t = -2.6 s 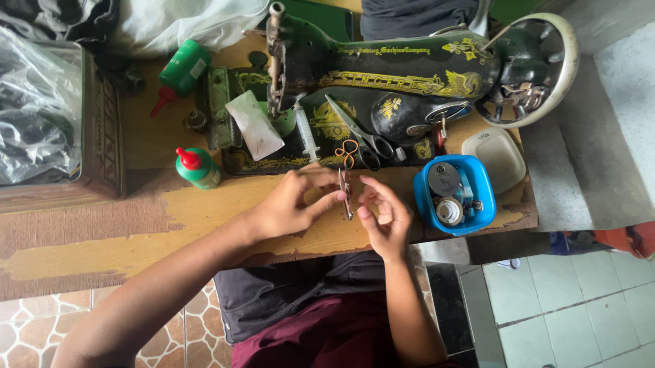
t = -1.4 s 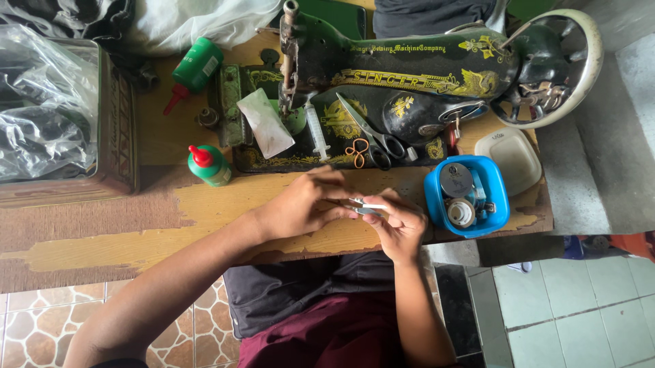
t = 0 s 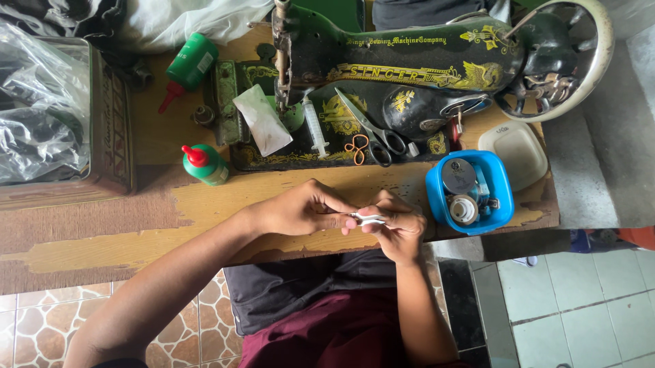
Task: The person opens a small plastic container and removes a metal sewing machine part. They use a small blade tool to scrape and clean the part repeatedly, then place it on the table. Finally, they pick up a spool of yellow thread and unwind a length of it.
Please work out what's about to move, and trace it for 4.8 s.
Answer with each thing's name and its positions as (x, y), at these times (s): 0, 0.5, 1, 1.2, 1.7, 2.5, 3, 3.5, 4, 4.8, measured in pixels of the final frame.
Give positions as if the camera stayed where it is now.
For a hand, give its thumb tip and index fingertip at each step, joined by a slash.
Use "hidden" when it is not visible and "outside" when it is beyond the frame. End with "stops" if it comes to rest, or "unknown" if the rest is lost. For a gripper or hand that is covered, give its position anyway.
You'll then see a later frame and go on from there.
metal U-shaped thread snips: (356, 217) (353, 215) (355, 208) (352, 196) (343, 179) (357, 172) (339, 179) (332, 163) (354, 207) (368, 201)
left hand: (348, 228)/(366, 216) (346, 231)/(366, 213) (352, 224)/(373, 198) (350, 214)/(361, 189) (339, 188)/(346, 182) (345, 193)/(359, 163) (346, 198)/(355, 188) (339, 180)/(350, 175) (348, 227)/(357, 210) (342, 214)/(354, 188)
right hand: (359, 228)/(361, 211) (360, 218)/(363, 207) (364, 215)/(371, 199) (367, 212)/(376, 190) (364, 208)/(372, 189) (356, 206)/(362, 191) (356, 206)/(360, 190) (364, 202)/(365, 183) (357, 220)/(360, 200) (378, 209)/(379, 195)

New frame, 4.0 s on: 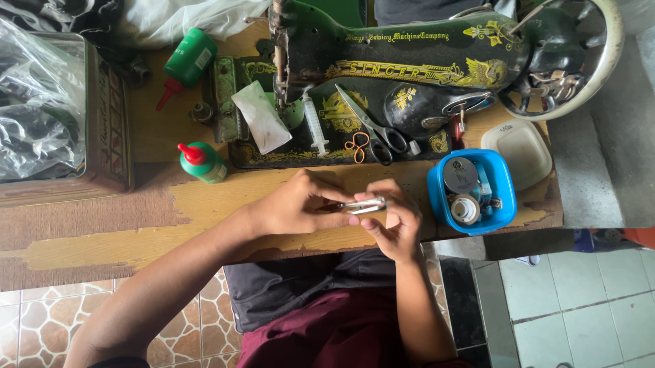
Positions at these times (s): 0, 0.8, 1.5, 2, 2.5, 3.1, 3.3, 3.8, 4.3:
metal U-shaped thread snips: (355, 206) (370, 200) (372, 198) (371, 197) (372, 197) (361, 188) (358, 185) (352, 195) (350, 200)
left hand: (349, 226)/(358, 209) (343, 214)/(355, 186) (343, 208)/(355, 189) (340, 206)/(350, 188) (340, 207)/(344, 193) (340, 202)/(351, 177) (341, 196)/(350, 174) (339, 201)/(352, 180) (337, 201)/(346, 183)
right hand: (358, 220)/(362, 199) (380, 209)/(380, 194) (381, 204)/(382, 193) (381, 205)/(382, 189) (381, 205)/(380, 189) (381, 202)/(383, 182) (372, 203)/(377, 181) (357, 212)/(357, 192) (354, 214)/(353, 193)

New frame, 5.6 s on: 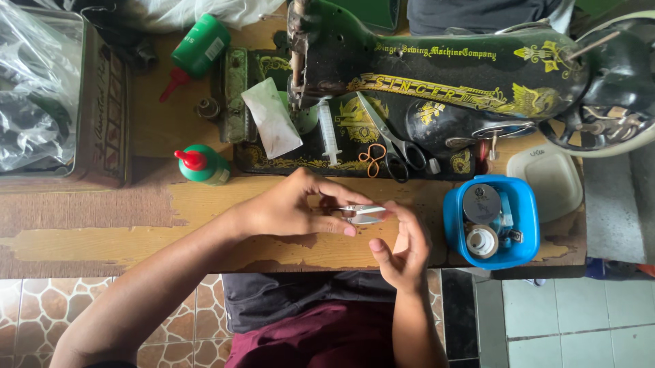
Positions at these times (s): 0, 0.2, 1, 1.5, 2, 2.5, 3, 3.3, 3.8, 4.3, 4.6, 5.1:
metal U-shaped thread snips: (350, 213) (349, 218) (353, 223) (355, 225) (351, 225) (352, 239) (353, 242) (352, 243) (356, 233) (364, 220) (374, 225) (378, 228)
left hand: (351, 237)/(370, 206) (348, 240)/(363, 214) (344, 243)/(365, 218) (348, 235)/(361, 229) (351, 214)/(346, 243) (353, 233)/(343, 255) (355, 237)/(342, 256) (353, 239)/(349, 258) (348, 250)/(357, 244) (351, 231)/(361, 218) (352, 231)/(360, 221) (354, 234)/(356, 226)
right hand: (373, 240)/(388, 204) (359, 241)/(374, 206) (363, 238)/(379, 216) (371, 229)/(378, 228) (367, 237)/(379, 212) (358, 254)/(364, 229) (358, 256)/(364, 233) (358, 254)/(364, 233) (364, 255)/(371, 225) (382, 225)/(385, 220) (369, 230)/(377, 222) (373, 230)/(375, 222)

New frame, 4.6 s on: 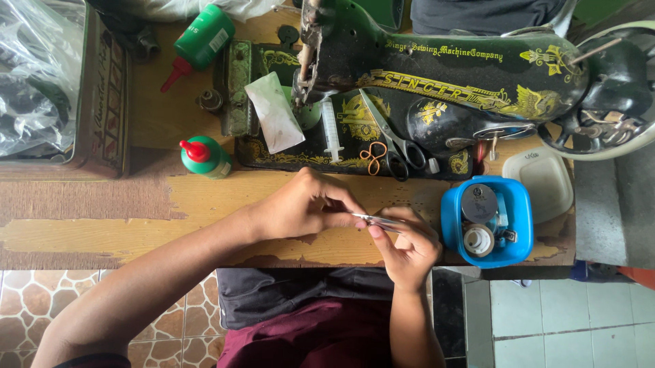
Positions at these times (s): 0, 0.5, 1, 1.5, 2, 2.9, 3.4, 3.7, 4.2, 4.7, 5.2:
left hand: (356, 227)/(364, 217) (358, 229)/(360, 222) (358, 228)/(360, 221) (358, 228)/(361, 221) (358, 229)/(363, 222) (364, 230)/(380, 216) (360, 228)/(371, 217) (361, 228)/(371, 218) (361, 221)/(372, 212) (358, 230)/(381, 202) (361, 246)/(386, 227)

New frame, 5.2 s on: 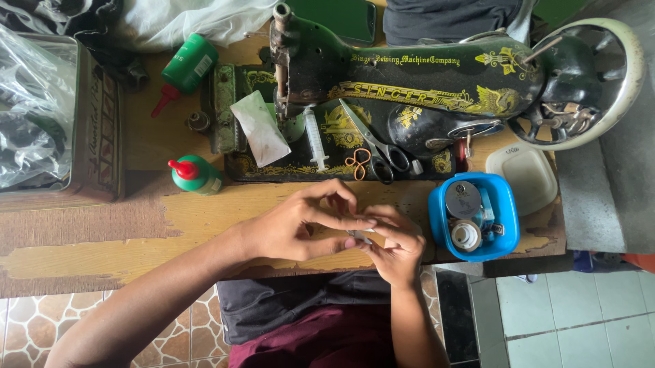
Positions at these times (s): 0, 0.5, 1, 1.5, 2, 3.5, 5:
metal U-shaped thread snips: (356, 234) (357, 235) (357, 232) (355, 220) (352, 224) (350, 220) (353, 245)
left hand: (349, 251)/(370, 231) (344, 256)/(373, 232) (346, 242)/(374, 227) (345, 227)/(358, 213) (343, 243)/(357, 220) (347, 230)/(354, 229) (343, 255)/(361, 246)
right hand: (352, 239)/(362, 220) (350, 237)/(362, 231) (353, 234)/(360, 224) (368, 230)/(377, 215) (358, 237)/(368, 213) (359, 239)/(371, 213) (358, 263)/(355, 243)

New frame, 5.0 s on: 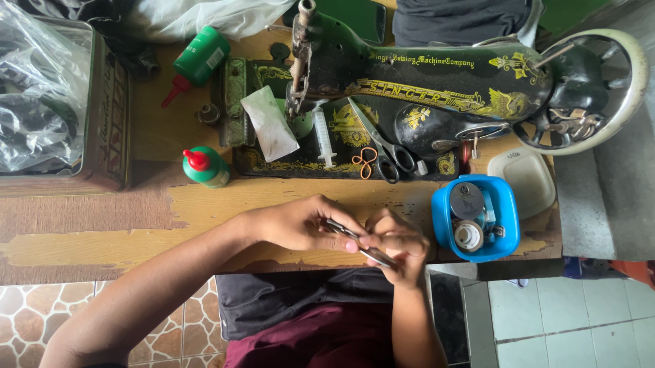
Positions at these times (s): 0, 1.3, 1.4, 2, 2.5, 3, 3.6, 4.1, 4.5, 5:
metal U-shaped thread snips: (360, 242) (368, 226) (368, 226) (360, 214) (352, 199) (352, 197) (352, 197) (351, 199) (352, 198) (342, 180)
left hand: (350, 252)/(368, 243) (357, 236)/(370, 223) (356, 236)/(369, 220) (347, 231)/(364, 200) (351, 213)/(365, 197) (349, 208)/(361, 203) (350, 208)/(360, 204) (349, 210)/(360, 206) (348, 209)/(362, 201) (344, 179)/(360, 179)
right hand: (364, 260)/(362, 240) (370, 228)/(371, 217) (370, 228)/(373, 216) (371, 233)/(377, 209) (366, 222)/(375, 198) (366, 218)/(372, 201) (366, 218)/(370, 204) (367, 218)/(371, 205) (368, 218)/(373, 202) (374, 223)/(378, 198)

